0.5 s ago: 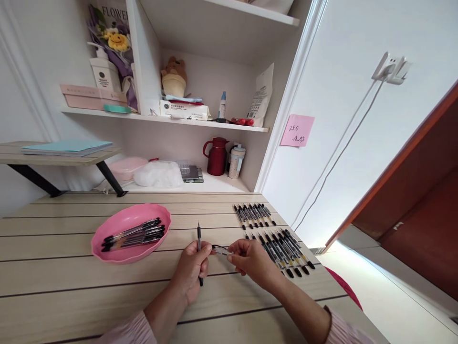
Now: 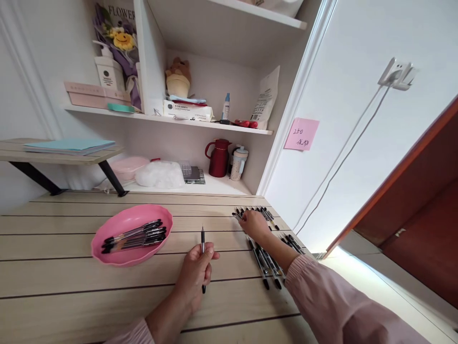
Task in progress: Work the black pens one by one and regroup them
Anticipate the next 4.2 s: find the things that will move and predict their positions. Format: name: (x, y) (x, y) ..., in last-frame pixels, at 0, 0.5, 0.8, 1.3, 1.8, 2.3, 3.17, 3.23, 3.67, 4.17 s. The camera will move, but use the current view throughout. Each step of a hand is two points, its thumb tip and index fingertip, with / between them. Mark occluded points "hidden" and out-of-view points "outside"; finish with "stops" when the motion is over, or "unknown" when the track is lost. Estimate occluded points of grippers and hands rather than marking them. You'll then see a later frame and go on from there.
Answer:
black pen: (203, 259) (204, 259) (205, 259) (205, 260) (205, 260) (216, 247) (235, 213) stops
clear and black pen cap: (237, 216) hidden hidden hidden hidden (244, 227) stops
left hand: (215, 247)/(214, 247) (217, 248)/(216, 250) (216, 248)/(216, 250) (217, 248)/(216, 251) (216, 248)/(215, 250) (224, 239)/(221, 239) (237, 213)/(232, 213) (237, 213)/(233, 212) unknown
right hand: (244, 222)/(243, 224) (242, 224)/(243, 222) (250, 222)/(248, 221) (247, 227)/(244, 227) (242, 227)/(244, 226) (244, 285)/(248, 293) (242, 295)/(236, 293) (243, 295)/(236, 293) (242, 292)/(239, 292) (239, 286)/(242, 294)

